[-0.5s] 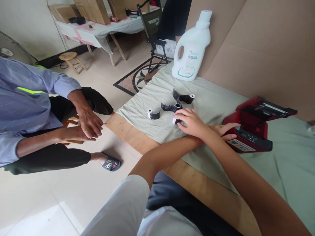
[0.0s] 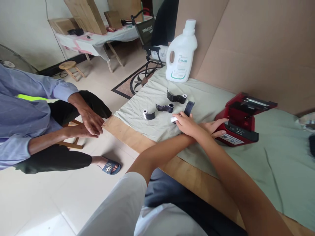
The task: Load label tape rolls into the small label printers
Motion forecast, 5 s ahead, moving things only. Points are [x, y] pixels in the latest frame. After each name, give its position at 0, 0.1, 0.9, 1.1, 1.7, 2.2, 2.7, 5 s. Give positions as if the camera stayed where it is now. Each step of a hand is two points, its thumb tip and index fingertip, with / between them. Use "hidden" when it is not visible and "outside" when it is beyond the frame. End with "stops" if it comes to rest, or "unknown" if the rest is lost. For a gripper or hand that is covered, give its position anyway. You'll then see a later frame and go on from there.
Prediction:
red and black label printer: [239, 123] [240, 123] [274, 115] [274, 115] [274, 115] [274, 115] [274, 115] [258, 122]
black label tape roll with white core: [176, 119] [177, 120] [220, 118] [231, 117] [235, 123] [240, 125] [237, 123] [231, 142]
left hand: [225, 132]/[227, 120] [226, 132]/[227, 119] [234, 127]/[221, 105] [239, 124]/[237, 107] [241, 129]/[242, 114] [240, 137]/[238, 122] [241, 140]/[238, 137] unknown
right hand: [177, 120]/[172, 116] [179, 122]/[173, 117] [228, 118]/[232, 111] [242, 116]/[245, 108] [244, 125]/[242, 119] [251, 124]/[243, 118] [239, 121]/[230, 118] [254, 129]/[256, 121]

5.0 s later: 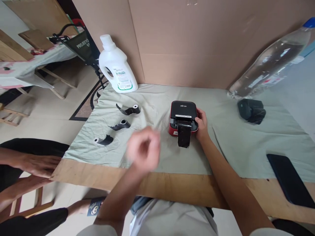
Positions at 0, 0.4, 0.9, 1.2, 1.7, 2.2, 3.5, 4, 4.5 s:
red and black label printer: [183, 118] [184, 117] [183, 115] [183, 116] [183, 117] [183, 118] [179, 115] [127, 95] [125, 95]
black label tape roll with white core: [184, 134] [184, 135] [184, 136] [183, 134] [184, 134] [185, 133] [183, 131] [128, 105] [124, 103]
right hand: [195, 117]/[195, 109] [194, 117]/[195, 108] [194, 118]/[195, 108] [195, 118]/[195, 108] [195, 118]/[195, 109] [195, 119]/[195, 110] [186, 130]/[194, 112] [126, 105]/[133, 87] [124, 103]/[133, 88]

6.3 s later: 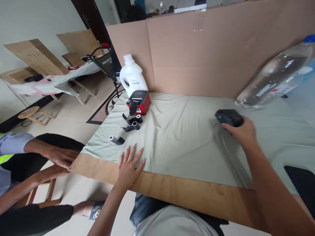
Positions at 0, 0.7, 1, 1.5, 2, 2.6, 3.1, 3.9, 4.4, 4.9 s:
small black label printer: [239, 119] [188, 129] [189, 129] [190, 130] [189, 132] [189, 131] stops
black label tape roll with white core: hidden hidden hidden hidden [191, 139] [190, 138] [190, 138] [188, 135] [188, 134] [187, 132]
left hand: [142, 161]/[142, 149] [141, 161]/[143, 150] [141, 161]/[142, 150] [139, 154]/[140, 147] [182, 126]/[183, 121] [182, 128]/[185, 121] [181, 133]/[190, 125] [187, 118]/[186, 113] [188, 128]/[188, 124] [187, 124]/[189, 121]

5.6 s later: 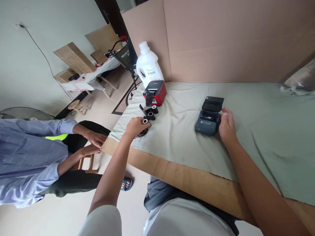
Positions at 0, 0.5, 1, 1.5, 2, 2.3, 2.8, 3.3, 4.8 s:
black label tape roll with white core: [153, 109] [153, 109] [153, 107] [176, 117] [210, 118] [210, 117] [208, 119] [208, 122] [207, 131]
left hand: [149, 124]/[142, 126] [152, 110]/[152, 106] [152, 107]/[153, 105] [179, 108]/[178, 106] [211, 115]/[205, 113] [213, 135]/[203, 123] [210, 135]/[203, 138] [210, 137]/[203, 140] [206, 141]/[204, 140]

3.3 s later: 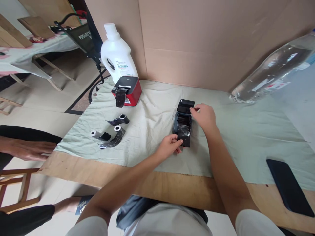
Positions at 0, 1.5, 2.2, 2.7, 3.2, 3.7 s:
black label tape roll with white core: [184, 125] [182, 133] stops
left hand: [186, 140]/[179, 143] [182, 144]/[180, 143] [182, 143]/[180, 144] [183, 143]/[180, 144] [184, 145]/[181, 145] [184, 147]/[183, 147]
right hand: [190, 110]/[191, 111] [184, 120]/[180, 113] [183, 122]/[180, 115] [184, 121]/[183, 113] [181, 123]/[182, 114] [180, 121]/[181, 112]

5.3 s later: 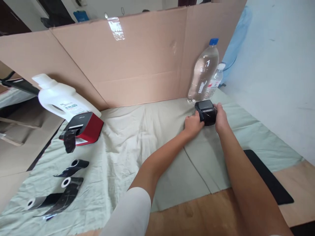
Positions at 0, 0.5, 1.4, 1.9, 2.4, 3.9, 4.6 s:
red and black label printer: [84, 129] [84, 129] [84, 129] [85, 127] [97, 122] [146, 134] [147, 133]
black label tape roll with white core: [69, 141] [69, 141] [69, 141] [70, 139] [88, 139] [145, 153] [146, 152]
left hand: [203, 121]/[197, 112] [209, 119]/[202, 110] [175, 113]/[169, 99] [65, 125]/[70, 128] [82, 128]/[83, 120] [136, 144]/[130, 130] [132, 146]/[134, 139]

